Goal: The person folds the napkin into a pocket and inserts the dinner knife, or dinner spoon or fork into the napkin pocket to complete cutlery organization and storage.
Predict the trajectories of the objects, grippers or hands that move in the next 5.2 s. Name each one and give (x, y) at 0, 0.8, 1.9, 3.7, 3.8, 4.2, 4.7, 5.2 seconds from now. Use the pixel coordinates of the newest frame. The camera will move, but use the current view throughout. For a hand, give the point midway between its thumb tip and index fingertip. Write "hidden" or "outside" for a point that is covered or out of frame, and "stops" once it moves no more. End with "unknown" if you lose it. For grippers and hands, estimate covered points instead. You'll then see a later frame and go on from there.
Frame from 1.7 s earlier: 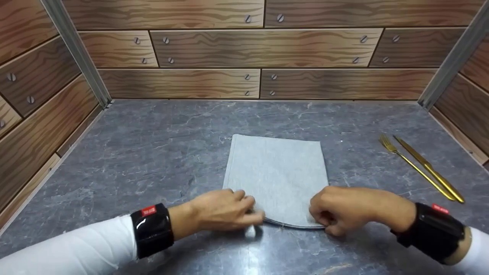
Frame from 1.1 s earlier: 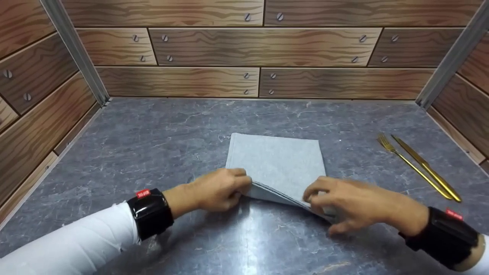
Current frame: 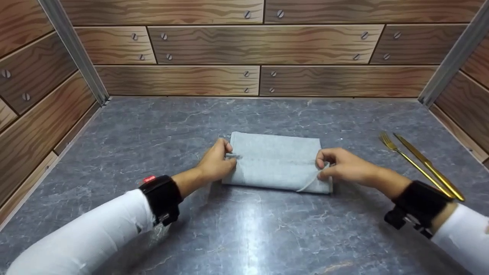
gray cloth napkin: (277, 162) (276, 161) (278, 161) (289, 180) (287, 181) (272, 163) stops
left hand: (240, 160) (240, 159) (249, 149) (306, 169) (308, 168) (316, 186) (320, 191) (316, 196)

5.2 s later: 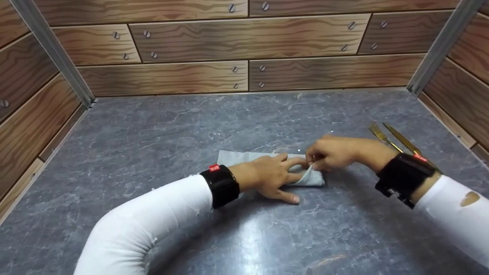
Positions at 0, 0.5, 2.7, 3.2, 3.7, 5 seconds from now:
gray cloth napkin: (265, 157) (264, 168) hidden (256, 203) (264, 201) (270, 210)
gold fork: (396, 147) (396, 147) (396, 147) (396, 147) (408, 154) (353, 150)
right hand: (317, 173) (305, 177) unknown

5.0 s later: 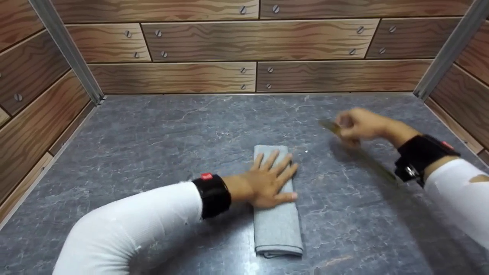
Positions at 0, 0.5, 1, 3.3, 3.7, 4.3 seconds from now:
gray cloth napkin: (277, 209) (273, 197) stops
gold fork: (361, 153) (284, 132) (271, 153) (263, 168) stops
gold dinner knife: (424, 156) (424, 156) (424, 156) hidden (298, 140) (282, 165)
left hand: (304, 179) (278, 243) (281, 235) unknown
right hand: (343, 139) (285, 106) (278, 123) unknown

